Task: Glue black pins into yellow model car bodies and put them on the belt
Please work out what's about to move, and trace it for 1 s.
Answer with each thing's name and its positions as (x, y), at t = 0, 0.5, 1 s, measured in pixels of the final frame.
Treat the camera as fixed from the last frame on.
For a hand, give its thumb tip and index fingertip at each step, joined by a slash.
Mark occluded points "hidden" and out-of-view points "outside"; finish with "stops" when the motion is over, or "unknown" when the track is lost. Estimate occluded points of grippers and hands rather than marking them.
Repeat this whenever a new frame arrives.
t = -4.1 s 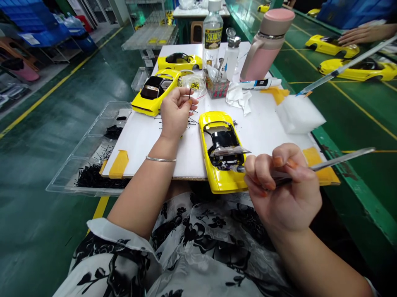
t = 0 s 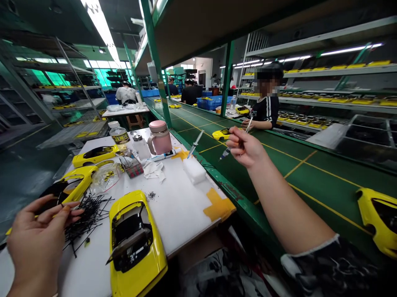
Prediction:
glue syringe with purple needle: (233, 144) (195, 193) (188, 208)
metal tweezers: (246, 132) (202, 185) (194, 190)
right hand: (226, 127)/(233, 134) (197, 168)/(197, 181) (193, 183)/(194, 194)

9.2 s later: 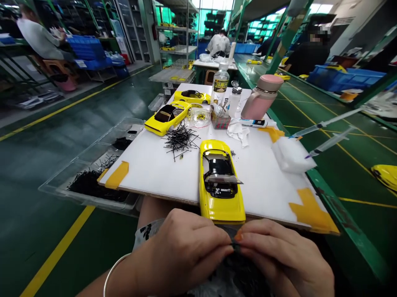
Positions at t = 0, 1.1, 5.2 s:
thin black pin: (236, 244) (236, 184) hidden
left hand: (230, 246)/(229, 251) (195, 180)/(194, 171) unknown
right hand: (241, 244)/(238, 245) (239, 196)/(236, 197) unknown

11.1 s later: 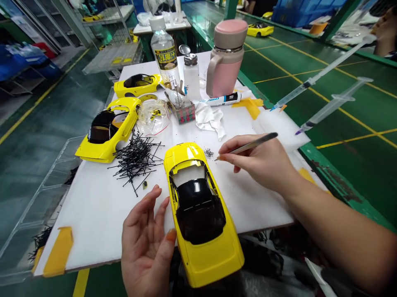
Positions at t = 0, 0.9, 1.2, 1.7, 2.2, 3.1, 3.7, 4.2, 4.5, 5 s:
metal tweezers: (247, 146) (232, 175) (227, 178) (312, 175) (293, 204) (288, 213) (287, 213) (290, 212) (275, 179) (245, 164)
right hand: (221, 157)/(220, 157) (225, 189)/(224, 201) (223, 188)/(220, 200) (262, 178)/(251, 178) (255, 197)/(254, 197) (253, 200)/(249, 201) (252, 200)/(248, 199) (255, 199)/(249, 199) (242, 188)/(239, 190) (224, 187)/(222, 190)

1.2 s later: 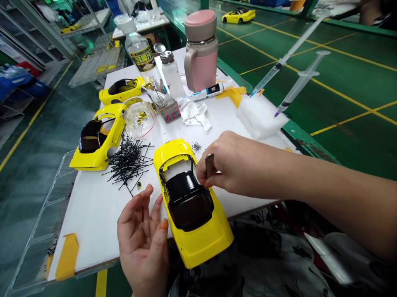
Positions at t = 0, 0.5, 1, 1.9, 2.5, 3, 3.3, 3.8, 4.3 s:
metal tweezers: (209, 167) (277, 151) (270, 181) (268, 190) (268, 191) (269, 190) (250, 161) (221, 151) (216, 151)
right hand: (207, 178)/(203, 188) (236, 161)/(228, 164) (237, 181)/(237, 182) (239, 184)/(234, 186) (237, 184)/(233, 184) (239, 183)/(233, 184) (224, 174)/(220, 177) (207, 175)/(204, 178) (206, 176)/(202, 180)

